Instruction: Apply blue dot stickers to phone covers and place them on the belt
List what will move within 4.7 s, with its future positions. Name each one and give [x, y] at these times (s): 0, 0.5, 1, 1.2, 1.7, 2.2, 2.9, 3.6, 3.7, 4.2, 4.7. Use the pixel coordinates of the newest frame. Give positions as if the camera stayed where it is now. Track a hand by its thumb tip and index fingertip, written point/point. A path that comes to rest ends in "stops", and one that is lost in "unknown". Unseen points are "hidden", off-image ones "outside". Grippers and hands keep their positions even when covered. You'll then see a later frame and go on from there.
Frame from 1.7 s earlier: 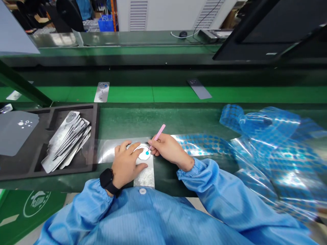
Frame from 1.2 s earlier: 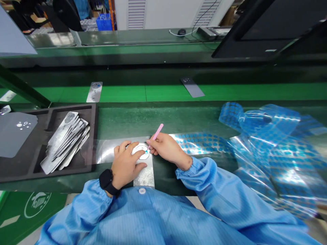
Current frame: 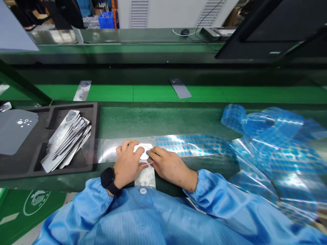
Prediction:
pink tweezers: [150, 162] [155, 148] [148, 73] [164, 83] [158, 83] [165, 129] [154, 123] [153, 124] [153, 123] [147, 129] [147, 130]
silver phone back cover: [145, 166] [144, 174] [105, 81] stops
silver phone back cover: [180, 88] [180, 88] [165, 84] [162, 83] [146, 103] [133, 162] [137, 162] [134, 161] stops
blue dot sticker: hidden hidden hidden hidden hidden hidden hidden [145, 137] [144, 138] [138, 146] [137, 147]
left hand: [145, 165]/[143, 154] [146, 161]/[143, 151] [138, 151]/[138, 143] [131, 146]/[136, 139] [125, 122]/[115, 116] [125, 142]/[123, 131] [134, 149]/[136, 140] [136, 157]/[135, 144] [136, 157]/[136, 144] [137, 158]/[135, 144] [136, 158]/[134, 146]
right hand: [151, 160]/[146, 156] [151, 156]/[146, 145] [142, 81]/[148, 79] [157, 88]/[168, 86] [154, 96]/[149, 99] [158, 132]/[158, 137] [144, 129]/[146, 131] [144, 128]/[147, 132] [143, 127]/[148, 131] [137, 135]/[139, 140] [137, 135]/[140, 140]

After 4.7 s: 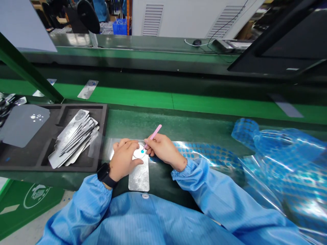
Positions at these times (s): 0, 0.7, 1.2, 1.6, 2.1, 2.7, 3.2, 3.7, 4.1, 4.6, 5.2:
pink tweezers: [154, 135] [155, 136] [154, 136] [149, 147] [142, 159] [153, 110] [171, 130] [162, 133] [161, 132] [163, 133] [152, 134]
silver phone back cover: [139, 168] [139, 168] [140, 167] [140, 167] [139, 168] [149, 137] [152, 92] stops
silver phone back cover: hidden hidden hidden hidden hidden hidden [74, 123] [61, 125] [139, 163] [137, 169] [136, 170]
blue dot sticker: hidden hidden hidden hidden hidden hidden hidden hidden [149, 146] [151, 147] [141, 150]
left hand: [140, 163]/[139, 150] [140, 162]/[139, 151] [140, 162]/[142, 155] [140, 161]/[139, 152] [142, 161]/[138, 151] [111, 143]/[107, 136] [83, 123]/[72, 119] [63, 118]/[56, 104] [134, 155]/[136, 147] [135, 162]/[132, 151] [139, 164]/[137, 149]
right hand: [143, 140]/[146, 145] [144, 141]/[146, 145] [144, 141]/[146, 146] [151, 150]/[146, 151] [145, 158]/[141, 155] [147, 117]/[147, 115] [164, 129]/[161, 136] [152, 137]/[154, 139] [152, 136]/[154, 141] [153, 134]/[157, 140] [144, 137]/[145, 143]

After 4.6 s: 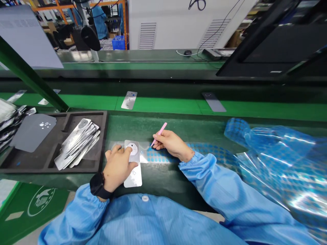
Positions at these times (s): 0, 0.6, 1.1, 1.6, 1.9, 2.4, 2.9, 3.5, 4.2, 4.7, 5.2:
pink tweezers: [159, 135] [149, 136] [149, 137] [149, 137] [156, 140] [140, 160] [144, 130] [167, 101] [162, 137] [160, 140] [158, 140]
silver phone back cover: [133, 164] [133, 166] [133, 163] [134, 163] [134, 163] [133, 164] [139, 150] [126, 97] stops
silver phone back cover: [214, 102] [214, 102] [214, 102] [214, 102] [214, 102] [214, 102] [214, 102] [171, 95] [135, 160] [136, 167] [139, 168]
blue dot sticker: [149, 149] [140, 152] [140, 152] [141, 152] [141, 153] [139, 145] [137, 138] hidden hidden hidden hidden
left hand: [134, 163]/[131, 153] [138, 166]/[136, 151] [137, 165]/[136, 152] [137, 165]/[140, 156] [137, 165]/[139, 155] [137, 165]/[136, 153] [133, 150]/[128, 141] [122, 143]/[121, 140] [132, 153]/[126, 132] [135, 165]/[131, 145] [138, 167]/[137, 151]
right hand: [151, 136]/[154, 141] [142, 139]/[143, 145] [142, 141]/[143, 145] [142, 141]/[143, 145] [149, 144]/[146, 146] [142, 159]/[139, 158] [139, 137]/[138, 136] [172, 103]/[173, 103] [155, 136]/[154, 141] [150, 144]/[152, 146] [149, 143]/[151, 148]

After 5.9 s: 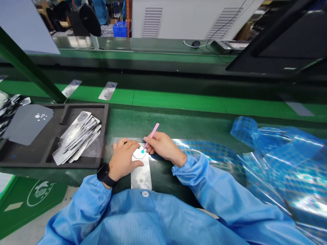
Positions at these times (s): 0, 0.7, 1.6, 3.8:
pink tweezers: [152, 135] [150, 136] [143, 160] [160, 141]
silver phone back cover: [141, 168] [140, 167] [141, 167] [104, 89]
left hand: [141, 164]/[141, 148] [141, 164]/[142, 149] [142, 163]/[140, 152] [44, 109]/[26, 98]
right hand: [143, 138]/[146, 145] [142, 140]/[145, 144] [146, 159]/[142, 157] [152, 146]/[153, 149]

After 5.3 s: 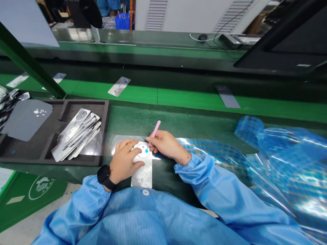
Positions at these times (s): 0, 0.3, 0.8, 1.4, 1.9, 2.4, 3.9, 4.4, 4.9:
pink tweezers: [154, 133] [154, 134] [158, 132] [147, 158] [149, 136] [169, 80] [164, 126] [165, 124] [172, 123]
silver phone back cover: [142, 165] [142, 165] [143, 165] [142, 165] [139, 167] [147, 80] stops
left hand: [142, 163]/[142, 154] [142, 163]/[143, 154] [141, 162]/[147, 153] [143, 162]/[142, 151] [147, 161]/[141, 146] [43, 129]/[39, 127] unknown
right hand: [146, 139]/[149, 144] [146, 139]/[148, 143] [150, 137]/[153, 142] [150, 158]/[146, 156] [146, 147]/[147, 144] [159, 93]/[163, 94] [154, 130]/[157, 133] [156, 127]/[159, 131] [160, 124]/[164, 130]

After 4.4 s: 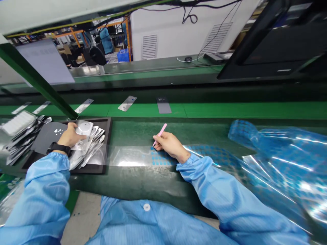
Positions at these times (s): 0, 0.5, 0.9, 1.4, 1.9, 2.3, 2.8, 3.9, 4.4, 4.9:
pink tweezers: [160, 134] [164, 132] [155, 138] [161, 145] [160, 144] [159, 144] [158, 145] [156, 171] [152, 170] [154, 148]
silver phone back cover: hidden [133, 159] [150, 175] stops
blue dot sticker: [152, 148] [154, 146] [148, 154] [153, 160] [153, 160] [152, 160] [152, 160] [154, 161] hidden hidden
right hand: [152, 138]/[154, 141] [155, 134]/[158, 139] [148, 142]/[151, 147] [152, 148]/[154, 153] [152, 148]/[154, 153] [152, 149]/[154, 154] [152, 149]/[153, 153] [156, 169]/[153, 165] [156, 169]/[152, 165] [153, 160]/[153, 154]

